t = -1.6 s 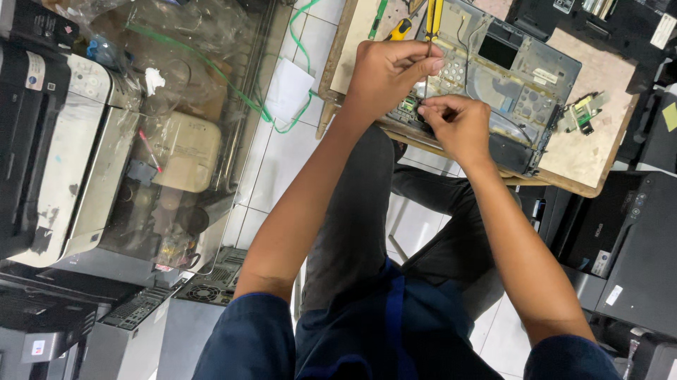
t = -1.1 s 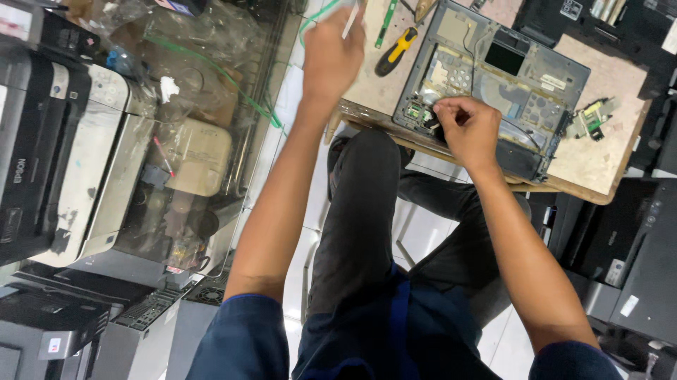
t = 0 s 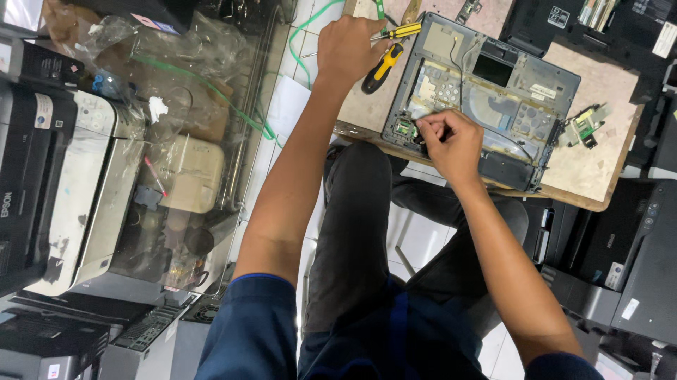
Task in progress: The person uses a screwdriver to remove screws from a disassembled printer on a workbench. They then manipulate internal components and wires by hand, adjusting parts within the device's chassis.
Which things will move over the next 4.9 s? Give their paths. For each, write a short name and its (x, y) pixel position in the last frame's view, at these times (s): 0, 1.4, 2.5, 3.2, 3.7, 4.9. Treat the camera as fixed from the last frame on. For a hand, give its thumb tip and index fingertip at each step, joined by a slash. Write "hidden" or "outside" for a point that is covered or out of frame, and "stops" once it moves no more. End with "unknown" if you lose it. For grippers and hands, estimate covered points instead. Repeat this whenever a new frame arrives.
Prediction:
yellow-handled screwdriver with black stripes: (381, 37) (386, 17) outside (402, 7) stops
small narrow metal laptop component: (468, 11) outside outside outside outside outside
left hand: (391, 42)/(383, 20) (371, 28)/(374, 13) (389, 14)/(393, 0) (390, 20)/(392, 9) stops
right hand: (420, 120)/(421, 123) outside/(455, 5) (430, 1)/(438, 2) outside (441, 7)/outside outside

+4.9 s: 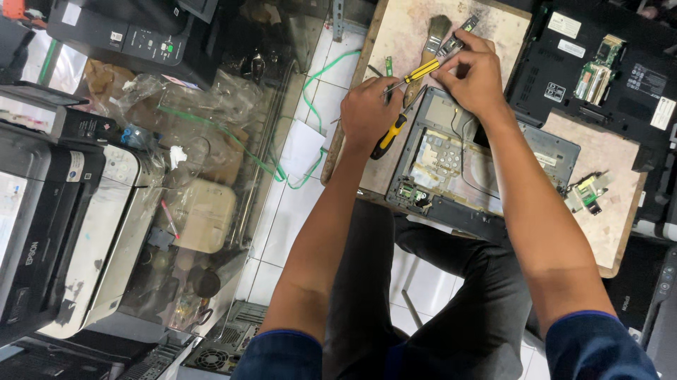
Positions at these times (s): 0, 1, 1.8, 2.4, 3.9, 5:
yellow-handled screwdriver with black stripes: (406, 80) (367, 59) (349, 115) (347, 115) (468, 177) (464, 167)
left hand: (395, 91)/(398, 81) (366, 74)/(369, 67) (349, 131)/(353, 125) (343, 130)/(348, 124) (411, 208)/(405, 172) (401, 200)/(405, 169)
right hand: (434, 72)/(440, 68) (470, 74)/(468, 71) (410, 164)/(413, 163) (362, 164)/(358, 164) (472, 162)/(470, 169) (466, 155)/(464, 164)

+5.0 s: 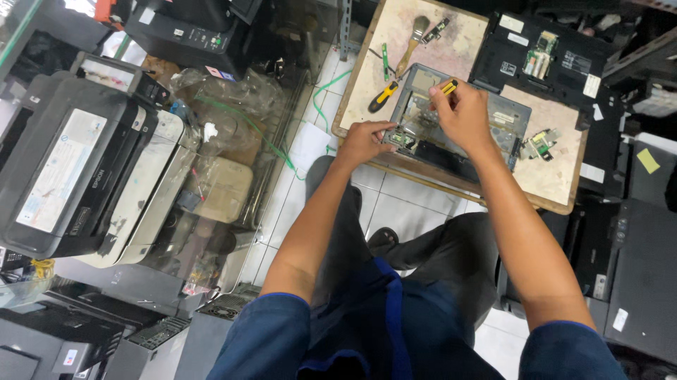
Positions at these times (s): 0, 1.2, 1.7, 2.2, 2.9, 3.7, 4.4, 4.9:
yellow-handled screwdriver with black stripes: (434, 99) (431, 106) (419, 105) (415, 96) (417, 102) (419, 106) (412, 103) (398, 89)
left hand: (392, 152)/(395, 126) (395, 153)/(395, 128) (398, 139)/(399, 122) (411, 119)/(411, 117) (414, 122)/(410, 119) (413, 121)/(411, 124) (409, 122)/(401, 121) (407, 106)/(401, 104)
right hand: (434, 90)/(433, 97) (432, 95)/(431, 103) (414, 101)/(418, 108) (409, 88)/(416, 90) (415, 92)/(417, 95) (423, 108)/(410, 94) (409, 106)/(411, 90) (410, 104)/(412, 93)

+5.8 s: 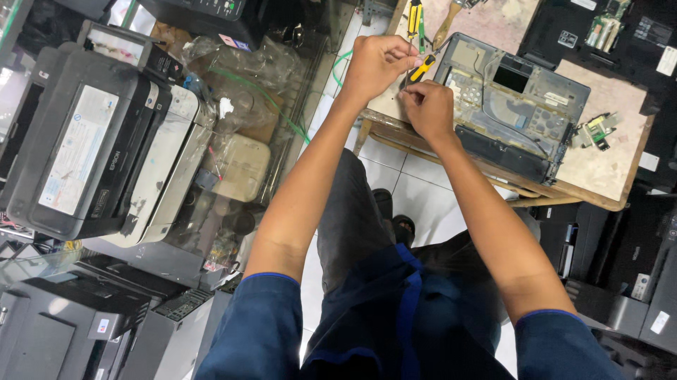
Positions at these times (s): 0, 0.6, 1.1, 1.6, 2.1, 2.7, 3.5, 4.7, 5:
yellow-handled screwdriver with black stripes: (411, 37) (386, 38) (468, 59) (435, 92) (435, 92) (432, 86) (429, 85) (420, 79) (415, 80)
left hand: (423, 61)/(416, 58) (400, 59)/(390, 59) (447, 74)/(442, 81) (432, 115)/(431, 110) (431, 122)/(431, 111) (429, 117)/(431, 111) (428, 113)/(426, 108) (421, 108)/(424, 103) (420, 111)/(418, 103)
right hand: (401, 94)/(403, 94) (397, 100)/(398, 97) (466, 59)/(465, 45) (455, 120)/(453, 117) (450, 129)/(448, 120) (449, 129)/(446, 123) (449, 129)/(451, 123) stops

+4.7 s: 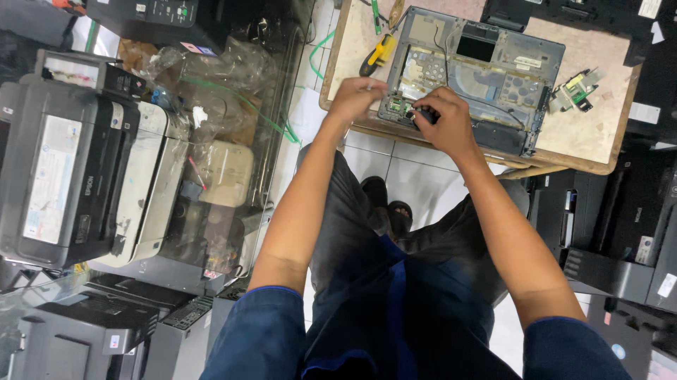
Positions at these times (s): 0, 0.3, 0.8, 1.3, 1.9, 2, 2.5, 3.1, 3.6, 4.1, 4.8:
yellow-handled screwdriver with black stripes: (379, 63) (374, 65) (379, 65) (365, 40) (353, 42) (351, 41) (343, 49) (383, 43) (360, 43) (358, 43) (361, 38)
left hand: (384, 94)/(387, 87) (384, 97)/(382, 88) (389, 103)/(384, 95) (371, 45)/(366, 81) (347, 45)/(367, 74) (347, 46)/(367, 75) (338, 51)/(360, 78) (378, 44)/(385, 78) (356, 45)/(373, 75) (355, 49)/(373, 77) (361, 45)/(377, 75)

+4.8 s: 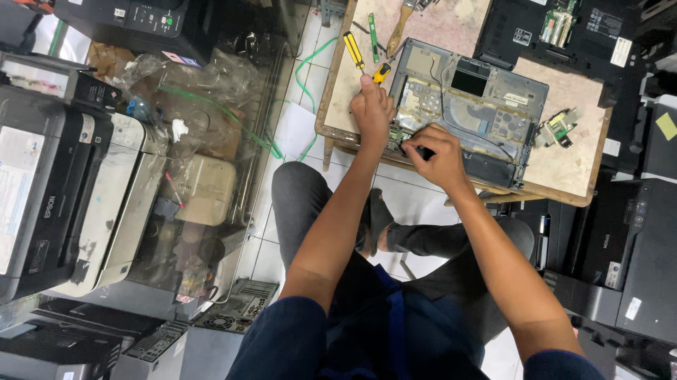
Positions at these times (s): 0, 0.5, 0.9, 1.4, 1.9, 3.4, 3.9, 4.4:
yellow-handled screwdriver with black stripes: (362, 69) (339, 67) (380, 70) (425, 126) (517, 148) (468, 138) (459, 152) (463, 149)
left hand: (362, 76)/(376, 106) (344, 74)/(362, 103) (385, 92)/(383, 112) (404, 143)/(399, 147) (440, 149)/(455, 128) (397, 141)/(398, 119) stops
right hand: (402, 142)/(403, 145) (405, 144)/(406, 146) (406, 139)/(406, 141) (429, 129)/(428, 122) (516, 152)/(510, 147) (468, 142)/(461, 148) (464, 156)/(455, 148) (463, 158)/(453, 154)

